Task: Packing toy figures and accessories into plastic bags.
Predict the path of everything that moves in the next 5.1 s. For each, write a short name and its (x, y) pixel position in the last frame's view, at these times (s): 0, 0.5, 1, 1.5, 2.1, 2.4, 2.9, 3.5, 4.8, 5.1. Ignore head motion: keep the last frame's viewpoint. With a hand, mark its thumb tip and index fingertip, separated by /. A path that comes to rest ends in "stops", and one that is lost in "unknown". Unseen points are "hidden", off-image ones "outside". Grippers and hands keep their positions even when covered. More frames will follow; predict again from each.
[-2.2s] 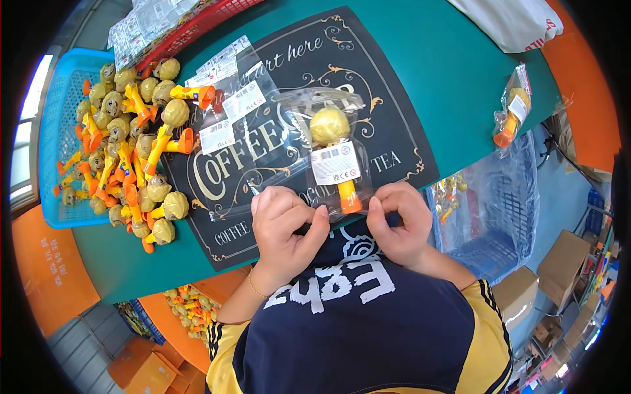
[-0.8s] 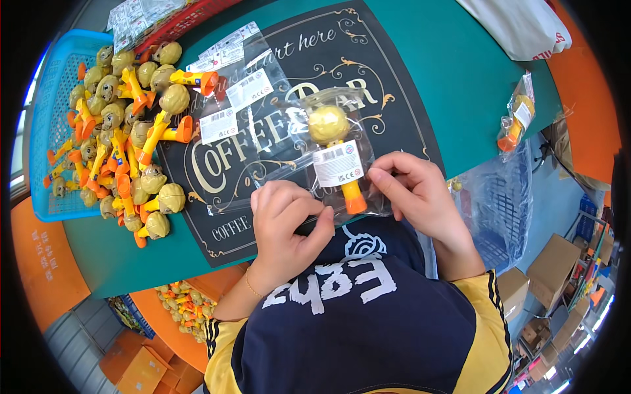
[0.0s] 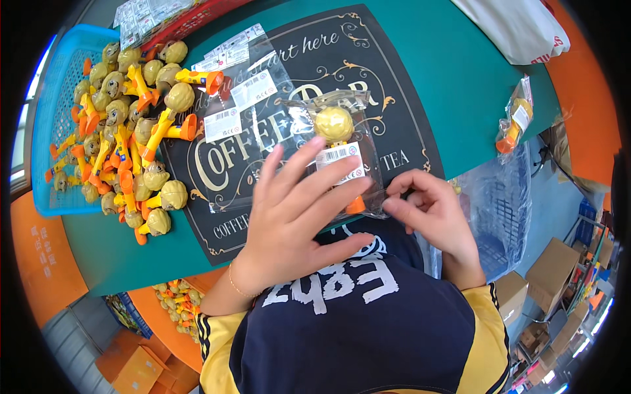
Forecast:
bagged yellow toy figure: (339, 158) (350, 154) (353, 153) (346, 161) (350, 166) (356, 168) (348, 163) (352, 165) (370, 171) (369, 171)
left hand: (356, 232)/(361, 181) (379, 220)/(382, 169) (386, 244)/(377, 179) (364, 260)/(371, 193) (341, 239)/(354, 236) (337, 243)/(339, 242) (343, 241)/(343, 234) (334, 218)/(324, 224) (349, 214)/(336, 223) (348, 216)/(337, 224)
right hand: (389, 204)/(389, 195) (399, 231)/(399, 229) (397, 203)/(396, 194) (395, 241)/(386, 210) (401, 220)/(390, 218) (399, 223)/(390, 218) (391, 236)/(389, 232) (393, 207)/(391, 211) (401, 220)/(406, 219) (407, 217)/(408, 217)

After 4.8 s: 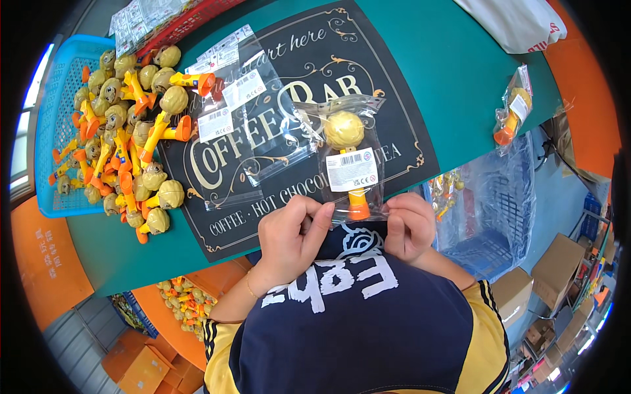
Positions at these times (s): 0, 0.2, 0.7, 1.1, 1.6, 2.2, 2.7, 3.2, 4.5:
bagged yellow toy figure: (350, 164) (349, 164) (341, 163) (337, 163) (336, 168) (345, 167) (466, 130) (507, 185) hidden
yellow toy figure with gold head and orange feet: (161, 124) (161, 124) (161, 124) (161, 124) (161, 124) (161, 124) (161, 124) (163, 134) (346, 146)
left hand: (330, 208)/(318, 217) (329, 210)/(319, 218) (327, 208)/(316, 218) (332, 206)/(319, 218) (325, 209)/(309, 218) (324, 214)/(294, 157) (188, 203)/(181, 192) (122, 182)/(111, 171) (187, 212)/(182, 194)
right hand: (384, 213)/(390, 212) (391, 210)/(391, 210) (378, 200)/(388, 208) (384, 194)/(400, 178) (365, 201)/(373, 171) (372, 199)/(383, 174) (467, 175)/(475, 167) (510, 208)/(513, 205) (285, 187)/(270, 165)

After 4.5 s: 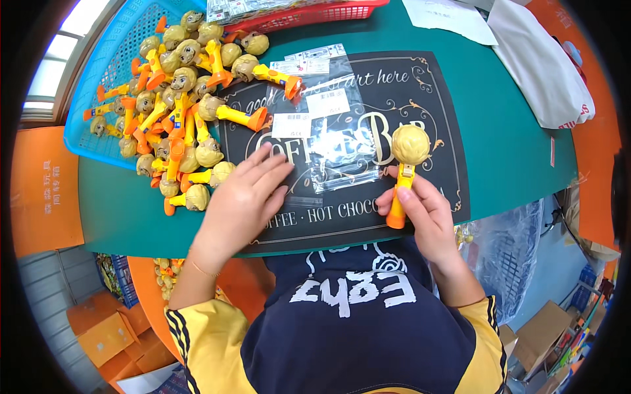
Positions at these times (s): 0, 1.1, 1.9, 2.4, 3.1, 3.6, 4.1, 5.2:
yellow toy figure with gold head and orange feet: (405, 175) (365, 177) (400, 201) (380, 201) (349, 163) (343, 160) (333, 154) (341, 149)
clear plastic bag with white label: (291, 136) (322, 136) (330, 146) (331, 154) (328, 144) (336, 152) (328, 151) (335, 146)
left hand: (289, 191)/(293, 173) (390, 182)/(393, 174) (367, 187)/(367, 181) (370, 196)/(372, 191) (357, 193)/(360, 189) (365, 211)/(363, 210) (357, 203)/(356, 197) (356, 209)/(357, 204)
right hand: (402, 191)/(385, 173) (423, 192)/(420, 167) (427, 210)/(420, 194) (403, 225)/(412, 191) (381, 202)/(384, 179) (380, 194)/(388, 162) (387, 203)/(388, 195) (405, 196)/(403, 185)

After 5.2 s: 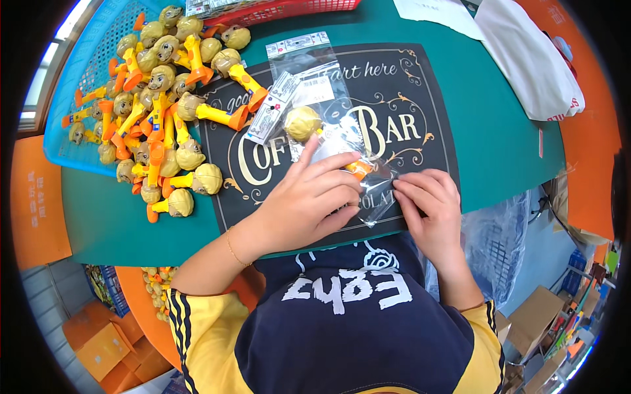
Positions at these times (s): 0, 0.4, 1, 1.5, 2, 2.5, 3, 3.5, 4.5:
yellow toy figure with gold head and orange feet: (327, 144) (346, 148) (340, 147) (341, 150) (337, 151) (335, 151) (335, 153) (338, 155) (352, 150)
clear plastic bag with white label: (321, 141) (339, 144) (333, 144) (334, 145) (329, 147) (329, 147) (328, 150) (332, 150) (346, 144)
left hand: (350, 211)/(352, 207) (368, 233)/(379, 218) (370, 223)/(371, 213) (367, 228)/(365, 216) (363, 229)/(360, 218) (361, 229)/(366, 212) (361, 230)/(365, 214) (363, 222)/(367, 216) (375, 225)/(378, 218)
right hand: (401, 194)/(399, 183) (415, 200)/(418, 192) (387, 221)/(386, 215) (390, 225)/(389, 219) (383, 226)/(380, 221) (394, 227)/(392, 220) (383, 225)/(381, 220) (403, 221)/(405, 218) (426, 216)/(431, 213)

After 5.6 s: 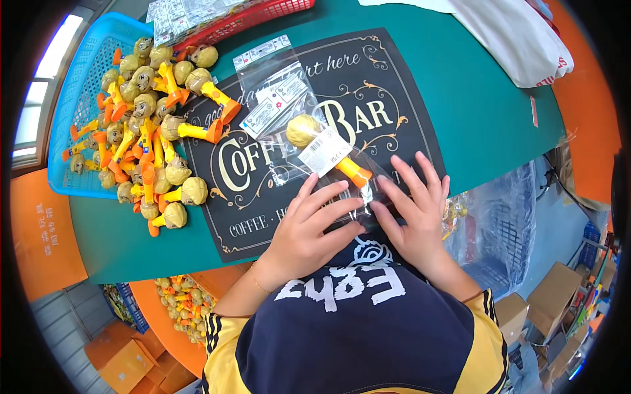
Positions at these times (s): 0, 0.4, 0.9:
yellow toy figure with gold head and orange feet: (329, 154) (326, 158) (313, 164)
clear plastic bag with white label: (322, 150) (320, 157) (308, 161)
left hand: (353, 234)/(355, 228) (354, 237)/(358, 233) (333, 246)/(331, 240)
right hand: (380, 207)/(381, 187) (364, 195)/(369, 178) (392, 214)/(386, 201)

